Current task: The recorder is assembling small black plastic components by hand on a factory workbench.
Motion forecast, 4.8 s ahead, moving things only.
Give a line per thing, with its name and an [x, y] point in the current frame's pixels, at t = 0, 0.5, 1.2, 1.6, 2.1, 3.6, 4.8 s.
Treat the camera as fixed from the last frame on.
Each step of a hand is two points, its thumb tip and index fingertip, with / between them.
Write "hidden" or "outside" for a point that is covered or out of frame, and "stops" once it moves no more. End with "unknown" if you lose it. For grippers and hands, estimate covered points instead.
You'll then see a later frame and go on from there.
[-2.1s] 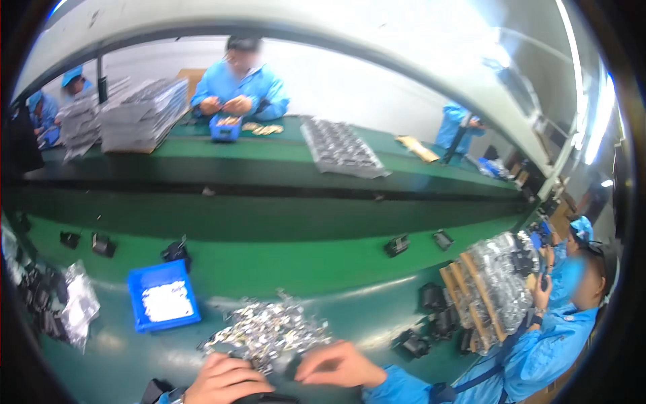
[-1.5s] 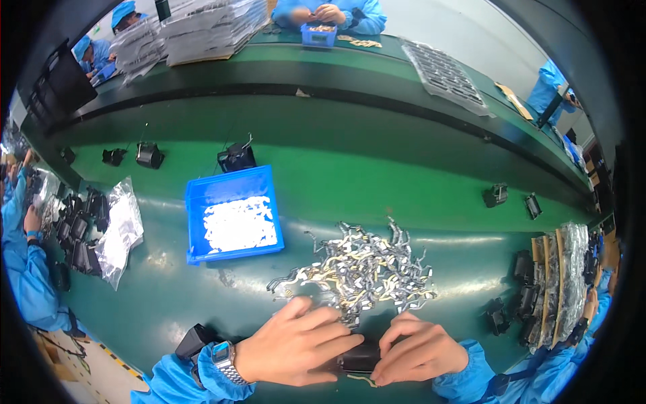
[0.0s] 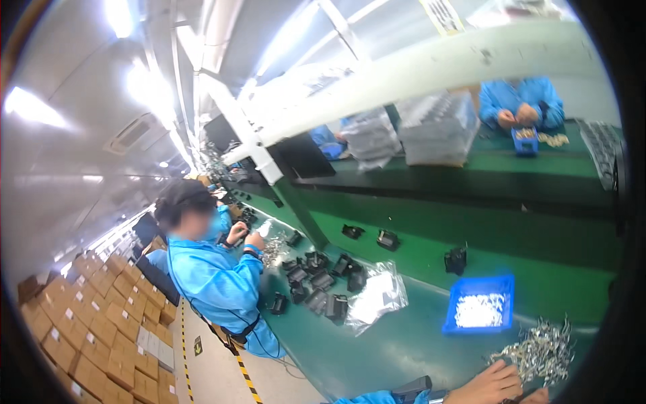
left hand: outside/[512, 399] outside outside outside outside outside outside

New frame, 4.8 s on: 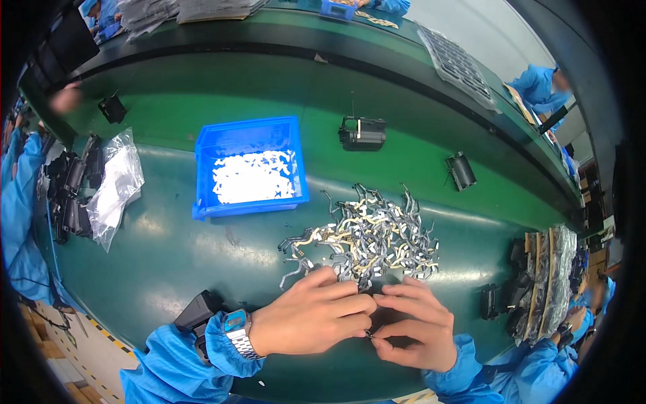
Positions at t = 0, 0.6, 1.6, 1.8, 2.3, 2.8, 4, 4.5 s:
black plastic housing: [387, 315] [382, 307] [424, 304] [427, 302] [405, 287] [388, 287] [380, 286] [381, 286]
left hand: [359, 334]/[362, 325] [361, 334]/[361, 325] [333, 310]/[339, 303] [335, 307]/[341, 300] [354, 308]/[357, 301] [356, 313]/[358, 304] [360, 323]/[364, 312] [361, 322]/[363, 309]
right hand: [375, 341]/[378, 338] [375, 342]/[379, 338] [354, 324]/[366, 310] [354, 320]/[367, 305] [369, 316]/[377, 307] [369, 322]/[379, 311] [371, 325]/[377, 316] [378, 320]/[380, 312]

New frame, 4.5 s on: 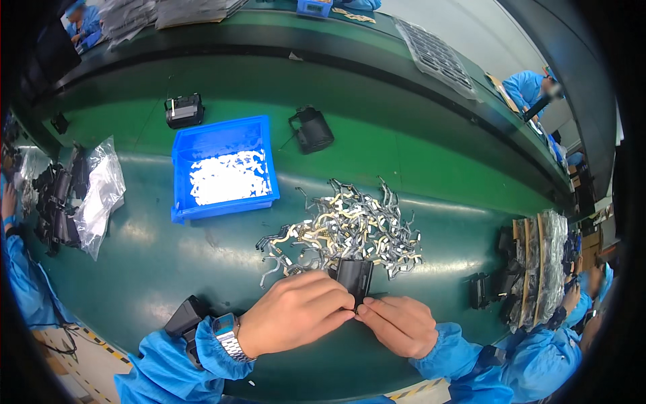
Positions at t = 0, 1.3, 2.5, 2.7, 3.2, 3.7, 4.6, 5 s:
black plastic housing: [353, 280] [400, 261] [449, 139] stops
black plastic housing: [478, 290] hidden [483, 290] [479, 285] [470, 295] [333, 352] [344, 354] [344, 354]
bent metal lever: hidden [430, 221] [469, 123] stops
left hand: [345, 318]/[346, 304] [333, 288]/[332, 267] [322, 286]/[327, 279] [318, 289]/[322, 284] [320, 290]/[326, 286] [323, 268]/[330, 264] [325, 299]/[334, 301] [334, 310]/[345, 310]
right hand: [363, 315]/[364, 307] [381, 284]/[374, 228] [481, 297]/[494, 265] [462, 294]/[477, 266] [455, 301]/[472, 285] [372, 357]/[355, 359] [360, 320]/[355, 311] [354, 312]/[355, 307]

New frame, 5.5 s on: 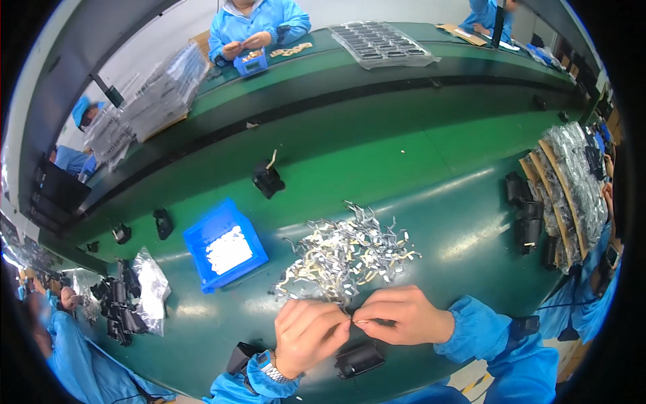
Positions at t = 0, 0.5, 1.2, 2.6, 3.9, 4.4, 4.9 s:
black plastic housing: [359, 360] [359, 360] [359, 360] [365, 329] [364, 328] [366, 327] [374, 328]
left hand: [342, 316]/[337, 315] [329, 317]/[324, 298] [359, 370]/[357, 340] [361, 349]/[356, 317] [359, 349]/[357, 315] [355, 346]/[352, 320] [348, 343]/[350, 340]
right hand: [362, 324]/[358, 318] [371, 318]/[372, 314] [390, 313]/[391, 305] [394, 355]/[383, 353] [386, 353]/[372, 355] [379, 347]/[365, 343] [374, 350]/[358, 330]

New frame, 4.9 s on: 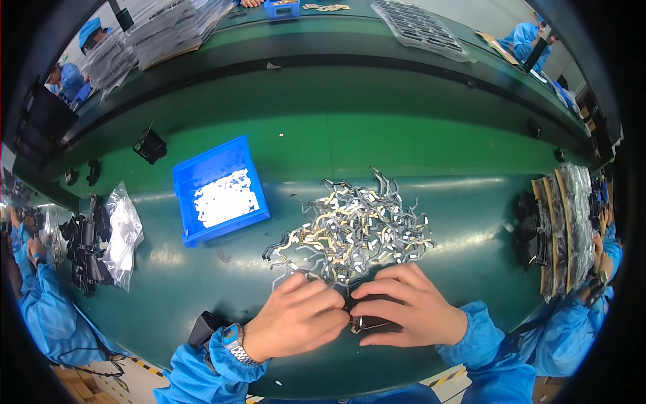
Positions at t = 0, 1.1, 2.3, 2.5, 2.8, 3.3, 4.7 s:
black plastic housing: [373, 313] [380, 315] [366, 293] [366, 292] [359, 292] [345, 326] [270, 116]
left hand: [339, 325]/[343, 322] [341, 317]/[342, 310] [347, 329]/[353, 318] [347, 328]/[354, 319] [348, 329]/[355, 318] [357, 329]/[362, 318] [323, 304]/[331, 301]
right hand: [366, 337]/[357, 314] [363, 338]/[366, 303] [367, 331]/[369, 321] [368, 330]/[373, 321] [369, 332]/[373, 327] [380, 324]/[372, 304] [507, 231]/[515, 220]

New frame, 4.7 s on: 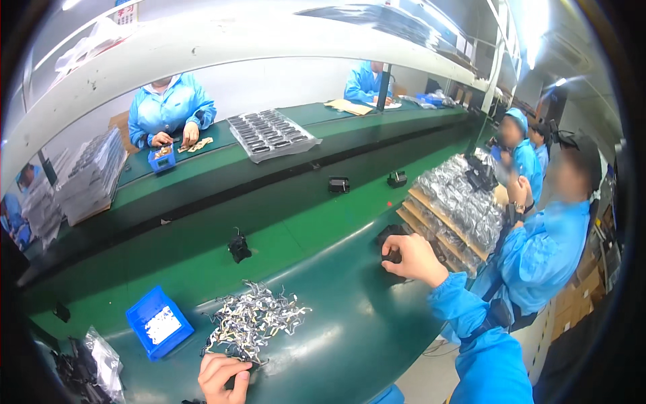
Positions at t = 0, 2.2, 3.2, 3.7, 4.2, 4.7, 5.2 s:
black plastic housing: [392, 245] [294, 381] [289, 384] stops
left hand: [247, 371]/[249, 367] [241, 359]/[239, 353] [263, 361]/[259, 357] [269, 365]/[263, 359] [265, 362]/[260, 360] [166, 335]/[168, 319] [264, 362]/[263, 346]
right hand: [385, 264]/[388, 253] [313, 393]/[312, 378] [274, 355]/[280, 352] [275, 357]/[276, 354] [274, 362]/[274, 358] [285, 353]/[285, 349] [280, 366]/[278, 367]

